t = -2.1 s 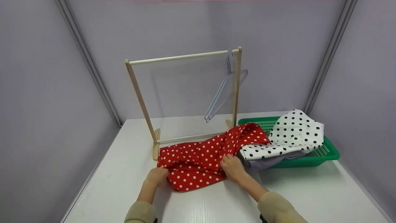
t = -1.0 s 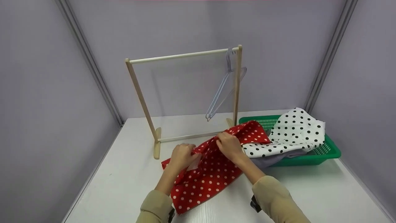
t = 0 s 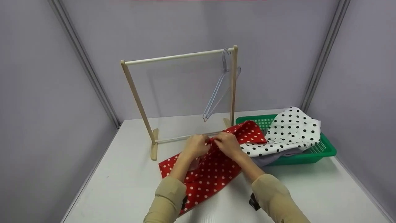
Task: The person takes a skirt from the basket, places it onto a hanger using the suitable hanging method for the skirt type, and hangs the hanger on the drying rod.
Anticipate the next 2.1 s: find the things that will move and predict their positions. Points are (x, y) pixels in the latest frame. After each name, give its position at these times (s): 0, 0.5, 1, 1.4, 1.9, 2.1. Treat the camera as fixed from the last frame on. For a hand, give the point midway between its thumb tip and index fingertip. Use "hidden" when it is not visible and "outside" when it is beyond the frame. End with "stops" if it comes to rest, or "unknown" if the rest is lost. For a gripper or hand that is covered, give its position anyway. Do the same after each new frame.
red polka-dot skirt: (209, 166) (211, 166) (213, 164) (205, 165) (207, 157) (206, 152)
left hand: (207, 144) (206, 145) (202, 138) (184, 127) (173, 121) (168, 117)
right hand: (213, 139) (214, 141) (230, 138) (237, 136) (239, 111) (237, 102)

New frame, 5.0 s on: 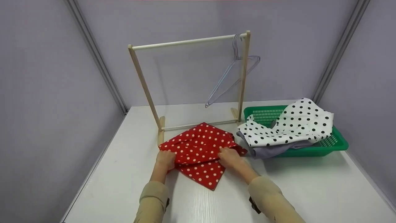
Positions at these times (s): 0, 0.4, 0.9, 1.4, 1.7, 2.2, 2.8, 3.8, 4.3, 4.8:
red polka-dot skirt: (199, 153) (201, 150) (200, 146) (199, 146) (199, 146) (211, 150) (209, 151) (210, 160) (203, 158) (199, 154)
left hand: (170, 162) (178, 161) (167, 155) (161, 151) (162, 151) (161, 148) (161, 132) (163, 157) (157, 141) (167, 129)
right hand: (219, 160) (206, 181) (226, 163) (220, 153) (222, 145) (227, 118) (234, 110) (235, 147) (224, 125) (212, 133)

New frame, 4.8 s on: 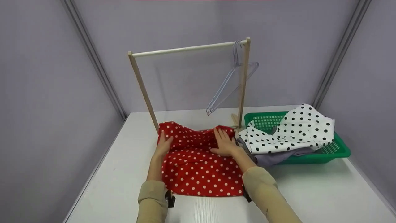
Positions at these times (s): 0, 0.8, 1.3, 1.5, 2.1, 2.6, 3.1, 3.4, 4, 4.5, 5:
red polka-dot skirt: (199, 161) (200, 158) (199, 155) (195, 151) (192, 144) (199, 149) (203, 152) (205, 153) (205, 154) stops
left hand: (167, 136) (180, 182) (178, 179) (179, 179) (178, 177) (175, 178) (178, 181) (179, 183) (183, 185) (185, 186) (182, 183)
right hand: (212, 140) (228, 181) (225, 169) (221, 154) (212, 138) (223, 156) (232, 174) (234, 177) (239, 177) (240, 177) (222, 184)

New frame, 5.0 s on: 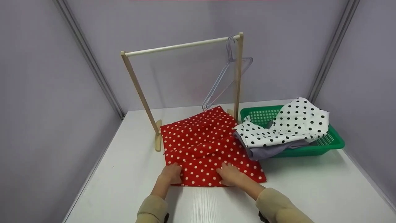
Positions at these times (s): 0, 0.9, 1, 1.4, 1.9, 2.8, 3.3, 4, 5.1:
light blue wire hanger: (224, 75) (224, 75) (224, 75) (224, 75) (223, 75) (222, 74) (219, 74) (217, 67) (195, 75)
left hand: (180, 178) (180, 154) (181, 144) (191, 113) (201, 102) (214, 101) (211, 103) (208, 105) (189, 117)

